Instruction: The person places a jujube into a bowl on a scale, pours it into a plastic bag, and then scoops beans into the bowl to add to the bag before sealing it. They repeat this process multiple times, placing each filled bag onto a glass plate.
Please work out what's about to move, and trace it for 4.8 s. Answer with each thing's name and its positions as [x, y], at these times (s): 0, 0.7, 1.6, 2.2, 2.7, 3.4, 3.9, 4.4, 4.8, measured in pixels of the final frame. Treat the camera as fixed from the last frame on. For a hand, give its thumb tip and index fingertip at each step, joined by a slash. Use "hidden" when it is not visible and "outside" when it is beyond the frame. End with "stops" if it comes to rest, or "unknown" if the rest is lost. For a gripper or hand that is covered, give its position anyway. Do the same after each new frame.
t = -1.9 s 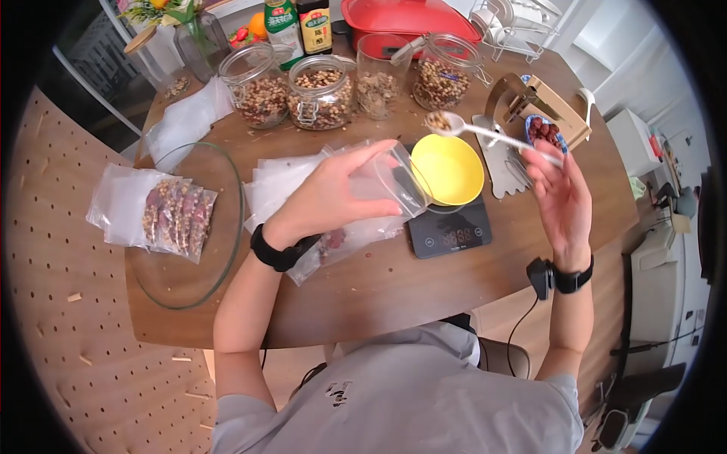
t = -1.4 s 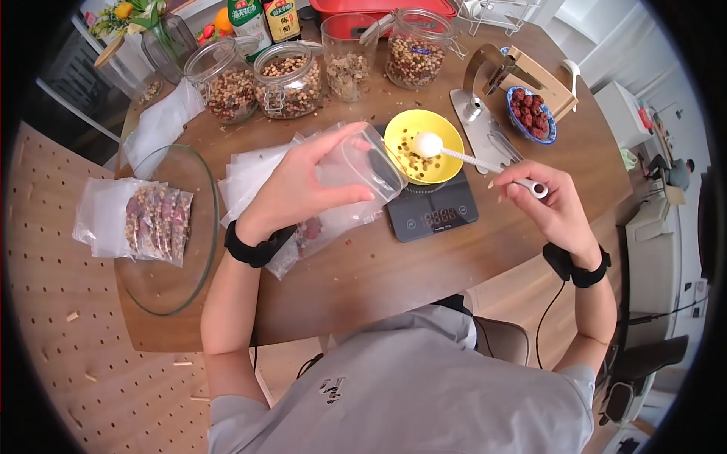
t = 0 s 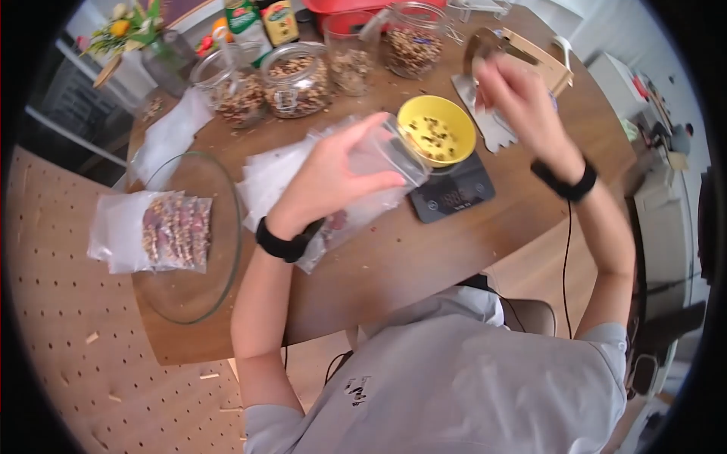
yellow bowl: [436, 131] [436, 131] [409, 110] [396, 105] [446, 136] stops
long white spoon: [229, 64] [229, 64] [229, 64] [229, 64] [229, 64] [224, 48] [240, 39] [264, 11] [412, 33]
clear zip bag: [369, 176] [365, 181] [357, 182] [344, 180] [345, 172] [340, 171] [343, 171] [349, 171] [356, 170]
left hand: [394, 182]/[387, 114] [387, 174]/[383, 115] [387, 165]/[378, 115] [368, 162]/[366, 108] [361, 164]/[356, 102] [368, 170]/[358, 101] [372, 169]/[362, 103] [376, 171]/[366, 107] [375, 174]/[368, 110]
right hand: [472, 73]/[479, 94] [453, 240]/[464, 218] [443, 156]/[450, 129] [441, 160]/[448, 143] [469, 165]/[476, 155] [219, 58]/[220, 38] [249, 11]/[245, 25] outside [509, 26]/[470, 26]

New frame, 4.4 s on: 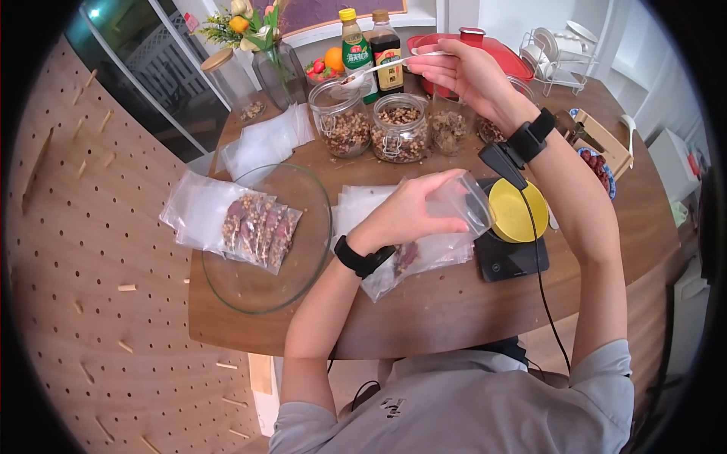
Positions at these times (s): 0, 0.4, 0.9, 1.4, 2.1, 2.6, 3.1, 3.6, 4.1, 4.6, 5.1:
yellow bowl: [518, 210] [518, 210] [518, 210] [518, 210] [518, 210] [518, 210] [518, 210] [531, 215] [505, 192] [496, 187] [524, 195]
long white spoon: [392, 64] [510, 117] [559, 222] [461, 81] [359, 96] stops
left hand: [461, 229]/[463, 172] [459, 231]/[464, 176] [461, 232]/[465, 178] [461, 233]/[466, 180] [458, 230]/[463, 176] [463, 232]/[466, 181] [461, 236]/[468, 183] [468, 239]/[469, 186] [469, 233]/[467, 182] [463, 228]/[468, 181] [458, 226]/[459, 153]
right hand: [442, 42]/[420, 52] [584, 122]/[554, 118] [599, 237]/[582, 230] [514, 60]/[507, 70] [448, 102]/[455, 103] [530, 303]/[545, 287] [527, 259]/[539, 234] [544, 247]/[557, 232] [528, 234]/[535, 211] [528, 234]/[527, 226] [536, 222]/[544, 214]

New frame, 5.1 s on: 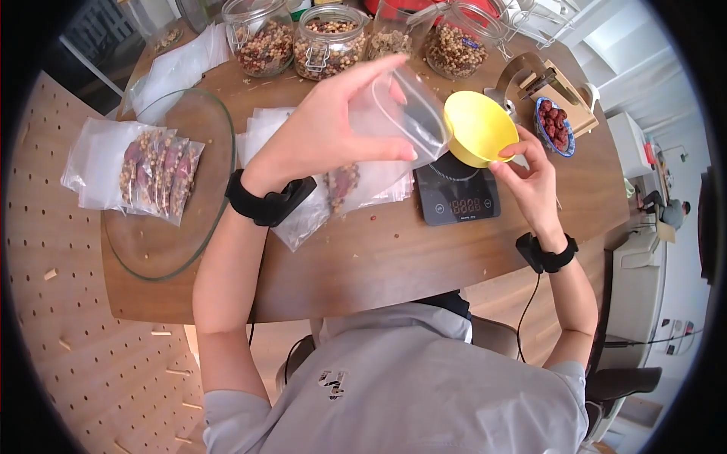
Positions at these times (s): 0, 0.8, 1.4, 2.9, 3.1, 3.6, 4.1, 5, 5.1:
yellow bowl: [480, 129] [468, 140] stops
clear zip bag: [384, 140] [392, 127] [384, 126] [407, 96] [451, 57] [466, 104] [435, 198] [184, 168] [133, 148]
left hand: [399, 154]/[407, 61] [410, 144]/[393, 31] [412, 148]/[389, 48] [430, 120]/[364, 4] [402, 131]/[399, 69] [431, 166]/[438, 144] [444, 223]/[450, 200] [83, 160]/[112, 146] [56, 133]/[79, 122]
right hand: [494, 162]/[504, 154] [378, 226]/[382, 215] [382, 231]/[390, 220] [413, 132]/[424, 124] [480, 76]/[469, 79] [506, 103]/[489, 100] [487, 210]/[484, 197] [511, 242]/[511, 246] [512, 243]/[512, 246]

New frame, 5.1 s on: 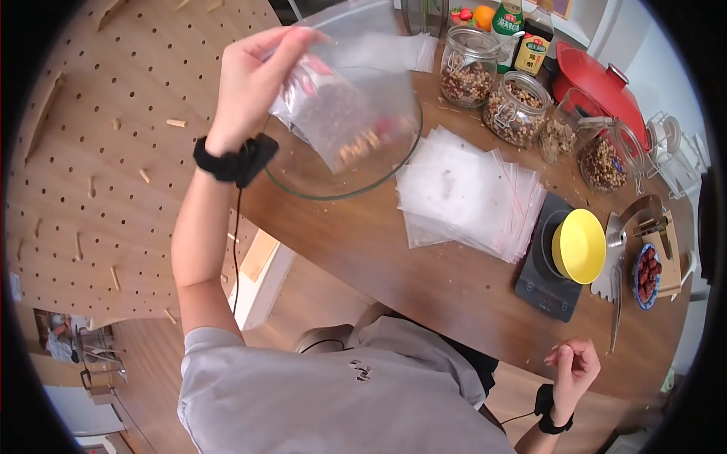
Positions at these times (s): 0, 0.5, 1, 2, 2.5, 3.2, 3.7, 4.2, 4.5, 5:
clear zip bag: [352, 91] [284, 48] [294, 76] [284, 79] stops
red jujube: hidden hidden hidden hidden hidden [660, 272] [663, 267] [636, 241] [632, 244] [622, 252]
metal lever jujube pitter: [625, 234] [625, 234] [625, 234] [625, 234] [625, 234] [625, 234] [625, 234] [625, 234] [622, 253] [631, 250]
left hand: [304, 33]/[323, 41] [253, 13]/[263, 16] [257, 49]/[255, 57] [336, 111]/[334, 76] [327, 105]/[330, 74] [495, 189]/[529, 138] [587, 245]/[622, 222] [662, 242]/[685, 251] [654, 244]/[675, 259] [639, 260]/[662, 270]
right hand: [564, 345]/[562, 349] [567, 357]/[563, 363] [564, 357]/[560, 363] [557, 360]/[555, 363] [542, 367]/[546, 361] [660, 274]/[665, 267] [661, 265]/[664, 262] [627, 237]/[632, 237] [624, 235]/[629, 238] [624, 233]/[636, 226]

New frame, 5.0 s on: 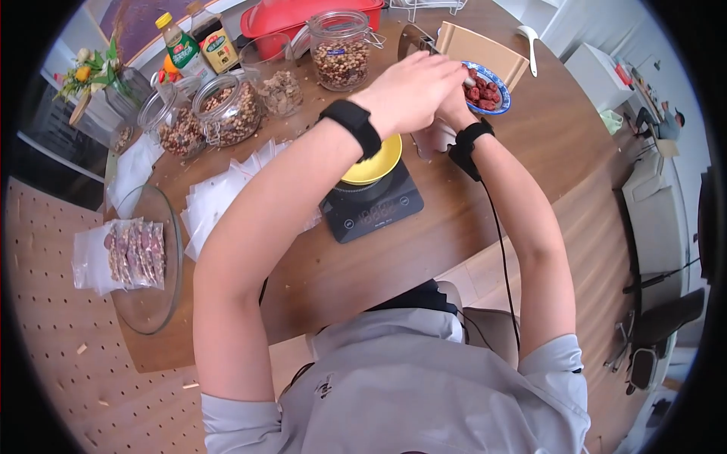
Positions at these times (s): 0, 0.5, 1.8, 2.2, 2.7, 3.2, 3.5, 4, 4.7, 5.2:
clear zip bag: hidden hidden [242, 213] [242, 213] [255, 208] [288, 195] [295, 203] [292, 207] [271, 197] [284, 201]
red jujube: [412, 102] [390, 132] [339, 163] stops
metal lever jujube pitter: [423, 91] [393, 86] stops
left hand: [428, 91]/[464, 69] [310, 121]/[330, 78] [260, 220]/[212, 174] [281, 222]/[224, 156] [287, 229]/[250, 146] [315, 227]/[291, 130] [304, 233]/[289, 140] [297, 240]/[280, 147] [238, 240]/[229, 152] [299, 229]/[287, 155]
right hand: [412, 84]/[420, 67] [390, 139]/[386, 123] [338, 215]/[346, 186] [358, 113]/[370, 112] [310, 221]/[302, 201] [312, 212]/[316, 207] [314, 218]/[319, 215] [316, 215]/[318, 212] [318, 191]/[325, 196] [304, 232]/[313, 218]

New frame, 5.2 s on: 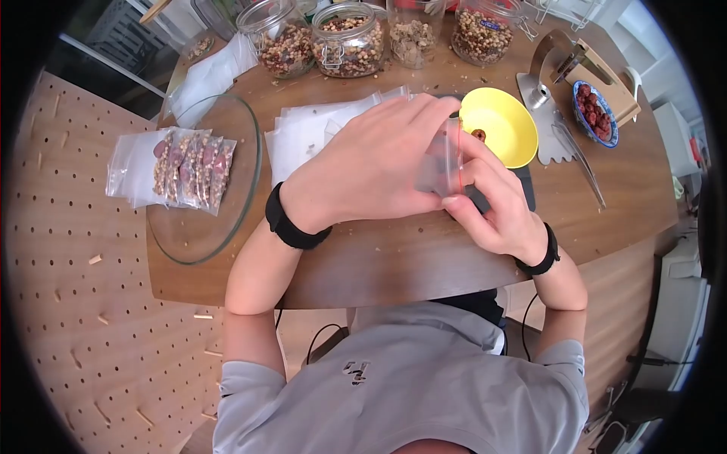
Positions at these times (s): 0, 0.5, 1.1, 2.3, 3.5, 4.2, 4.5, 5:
yellow bowl: [499, 127] [498, 129] [496, 112] [496, 119] [482, 116] stops
clear zip bag: [420, 157] [401, 148] [402, 134] [387, 130] [358, 100] [379, 127] stops
red jujube: [478, 135] [478, 135] [464, 126] [349, 160] hidden hidden hidden hidden
left hand: [437, 194]/[461, 109] [411, 170]/[425, 101] [430, 161]/[423, 88] [414, 138]/[412, 60] [401, 134]/[389, 29] [404, 162]/[400, 74] [399, 159]/[398, 73] [398, 155]/[393, 73]
right hand: [444, 200]/[460, 187] [514, 175]/[530, 143] [511, 164]/[533, 143] [500, 155]/[515, 146] [419, 67]/[434, 67] outside outside outside

